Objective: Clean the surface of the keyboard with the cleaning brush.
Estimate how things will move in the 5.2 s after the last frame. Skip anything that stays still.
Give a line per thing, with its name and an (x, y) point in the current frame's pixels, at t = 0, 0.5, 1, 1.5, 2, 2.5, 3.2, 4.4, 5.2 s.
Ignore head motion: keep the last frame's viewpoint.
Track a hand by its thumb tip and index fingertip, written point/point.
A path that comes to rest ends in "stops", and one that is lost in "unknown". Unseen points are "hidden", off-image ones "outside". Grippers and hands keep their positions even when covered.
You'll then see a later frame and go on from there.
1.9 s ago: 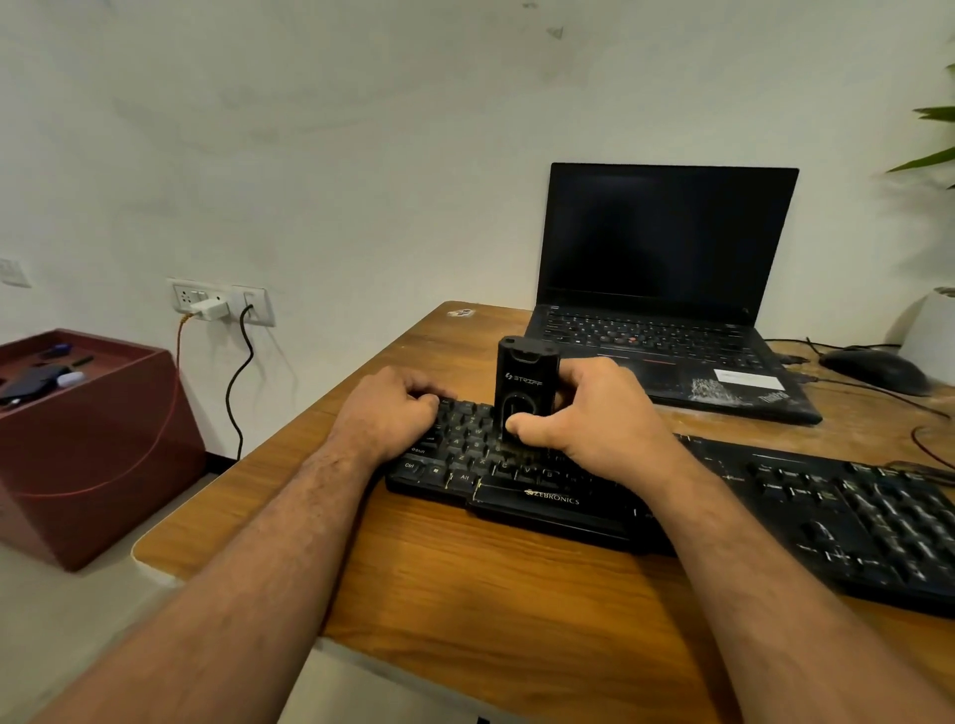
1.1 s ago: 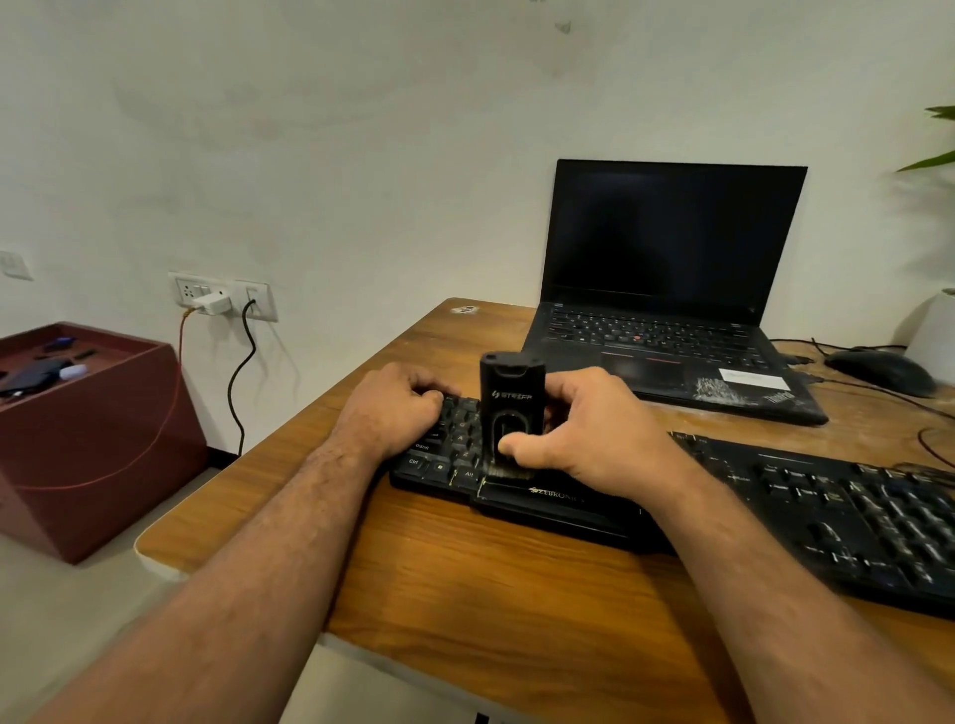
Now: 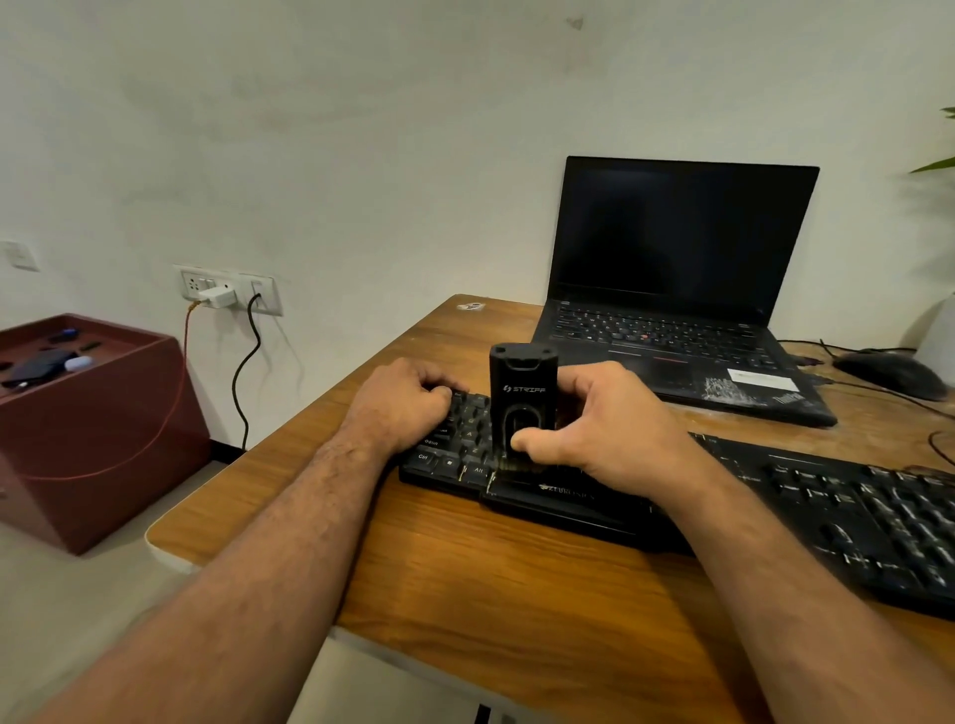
black cleaning brush: (524, 405) (498, 427) (540, 373) (561, 360) (572, 368) (592, 361) (590, 364) (554, 388) (587, 429)
left hand: (449, 388)/(469, 393) (453, 392)/(461, 405) (449, 384)/(468, 389) (458, 385)/(474, 387) (462, 387)/(474, 387) (463, 389)/(474, 390) (464, 390)/(476, 388) (528, 514)/(522, 365) (531, 507)/(524, 373)
right hand: (508, 441)/(505, 399) (498, 465)/(488, 424) (523, 406)/(526, 377) (542, 383)/(555, 364) (552, 390)/(564, 370) (575, 387)/(585, 362) (573, 391)/(580, 362) (542, 419)/(541, 376) (598, 475)/(575, 435)

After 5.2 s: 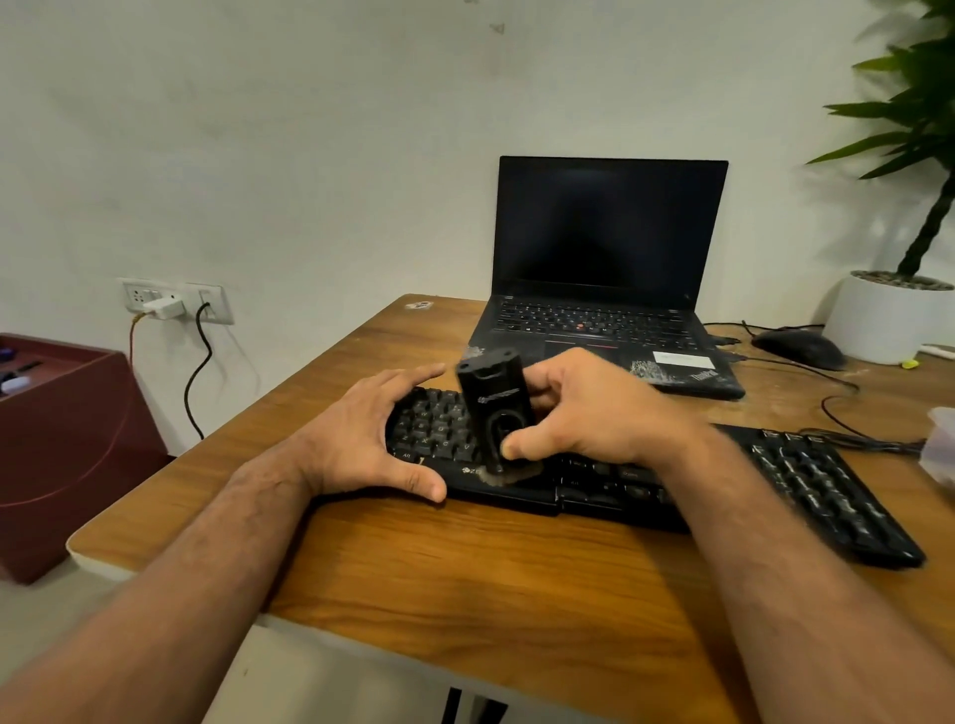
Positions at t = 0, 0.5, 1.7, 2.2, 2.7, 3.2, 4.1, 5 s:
black cleaning brush: (498, 412) (490, 385) (506, 371) (521, 352) (528, 352) (528, 357) (503, 382) (519, 368)
left hand: (451, 488)/(450, 365) (449, 466)/(445, 355) (471, 493)/(474, 363) (473, 491)/(473, 378) stops
right hand: (509, 454)/(489, 419) (486, 417)/(479, 382) (497, 402)/(492, 365) (506, 379)/(511, 353) (513, 377)/(520, 351) (512, 378)/(521, 354) (499, 416)/(494, 380) (506, 401)/(508, 365)

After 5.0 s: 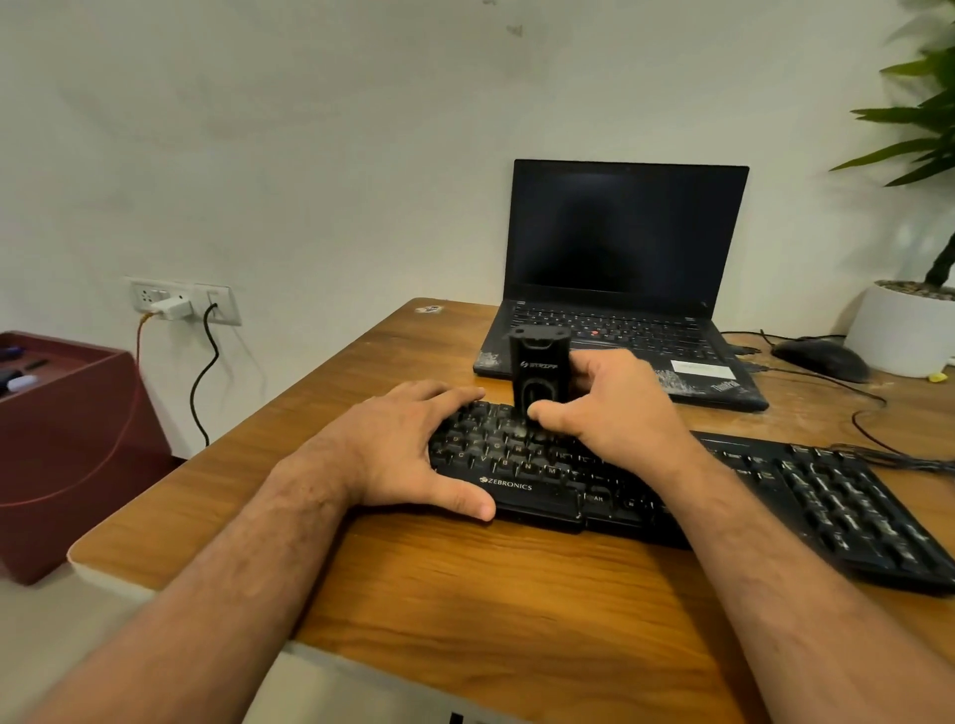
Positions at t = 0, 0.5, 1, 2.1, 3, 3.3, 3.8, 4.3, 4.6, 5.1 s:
black cleaning brush: (540, 378) (532, 406) (585, 418) (529, 384) (607, 371) (619, 379) (631, 372) (590, 385) (586, 396) (580, 376)
right hand: (527, 411)/(528, 374) (529, 442)/(518, 402) (585, 453)/(569, 413) (524, 408)/(527, 368) (586, 398)/(599, 377) (602, 400)/(614, 380) (615, 397)/(627, 371) (581, 415)/(581, 382) (581, 425)/(576, 392) (563, 400)/(569, 374)

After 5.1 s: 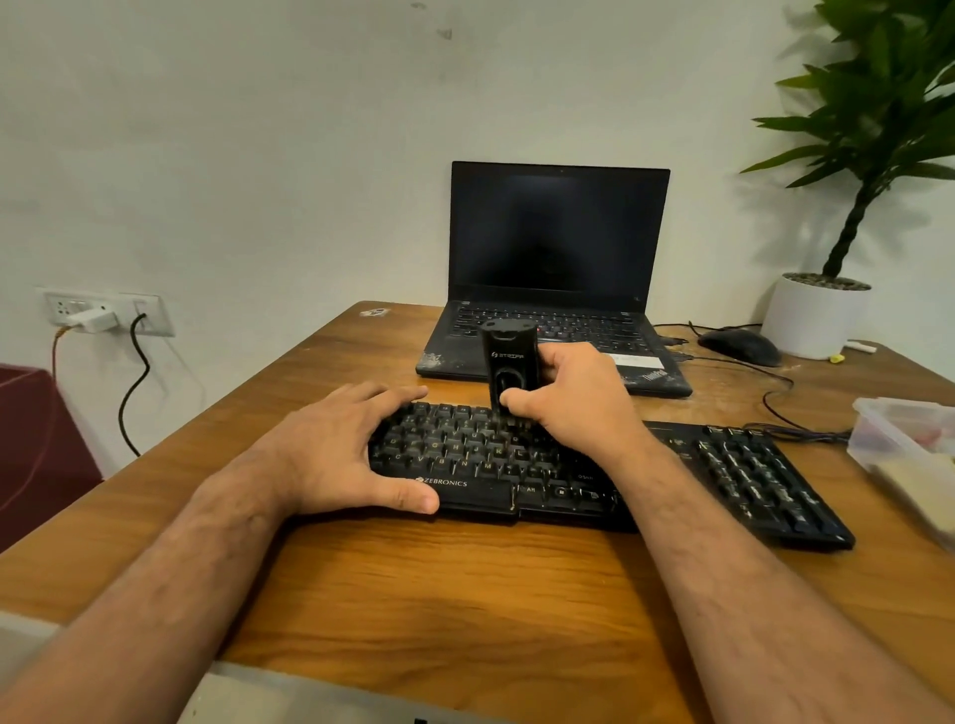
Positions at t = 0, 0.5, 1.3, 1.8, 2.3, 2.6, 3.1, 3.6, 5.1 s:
black cleaning brush: (512, 372) (492, 416) (536, 412) (523, 390) (512, 380) (531, 375) (534, 407) (557, 408) (531, 409)
left hand: (436, 500)/(431, 381) (437, 502)/(429, 383) (495, 507)/(504, 380) (482, 528)/(482, 373) (482, 528)/(477, 369) (481, 528)/(472, 366) (480, 526)/(468, 367) (481, 525)/(471, 370) (497, 514)/(490, 378)
right hand: (497, 396)/(502, 370) (492, 451)/(476, 411) (526, 448)/(519, 402) (508, 422)/(506, 383) (498, 407)/(498, 373) (511, 400)/(517, 367) (525, 440)/(519, 401) (547, 440)/(543, 398) (519, 442)/(517, 399)

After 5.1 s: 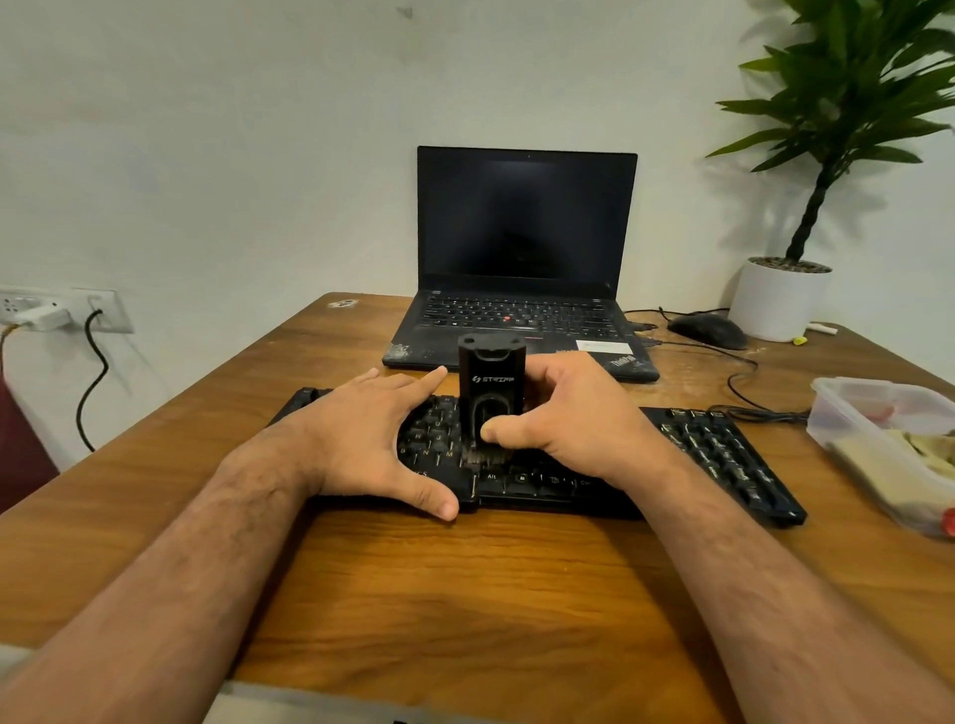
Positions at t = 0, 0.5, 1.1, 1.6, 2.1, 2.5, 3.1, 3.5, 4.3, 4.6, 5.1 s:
black cleaning brush: (491, 397) (521, 384) (544, 367) (570, 396) (591, 375) (586, 375) (610, 352) (588, 388) (580, 407) (545, 409) (523, 430)
right hand: (479, 431)/(476, 387) (501, 413)/(514, 379) (528, 394)/(537, 361) (556, 435)/(557, 387) (573, 396)/(578, 374) (563, 389)/(573, 371) (590, 373)/(590, 356) (571, 416)/(574, 381) (560, 439)/(559, 388) (525, 438)/(531, 397) (513, 465)/(505, 415)

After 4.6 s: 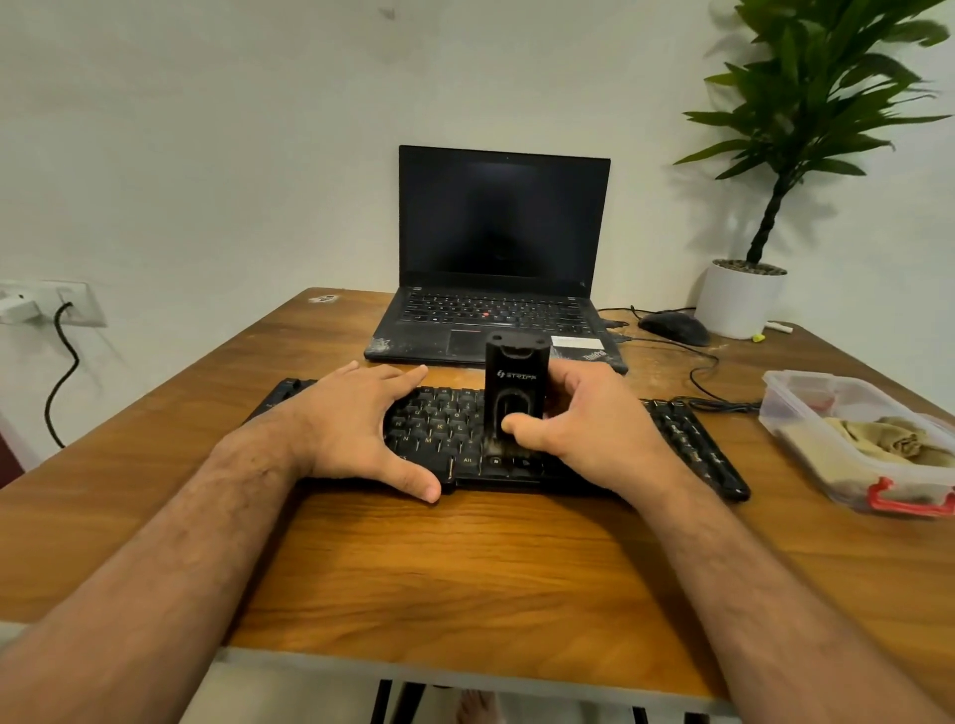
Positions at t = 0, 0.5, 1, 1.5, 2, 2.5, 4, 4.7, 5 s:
black cleaning brush: (516, 394) (497, 413) (551, 371) (551, 368) (541, 369) (574, 353) (605, 364) stops
left hand: (439, 489)/(431, 361) (439, 489)/(431, 364) (440, 485)/(429, 358) (439, 485)/(431, 355) (487, 486)/(480, 355) (523, 492)/(513, 354) stops
right hand: (499, 422)/(503, 383) (487, 446)/(480, 400) (532, 399)/(539, 364) (533, 394)/(537, 355) (525, 393)/(532, 356) (556, 377)/(565, 351) (589, 384)/(592, 358) (582, 384)/(588, 346) (583, 385)/(589, 355)

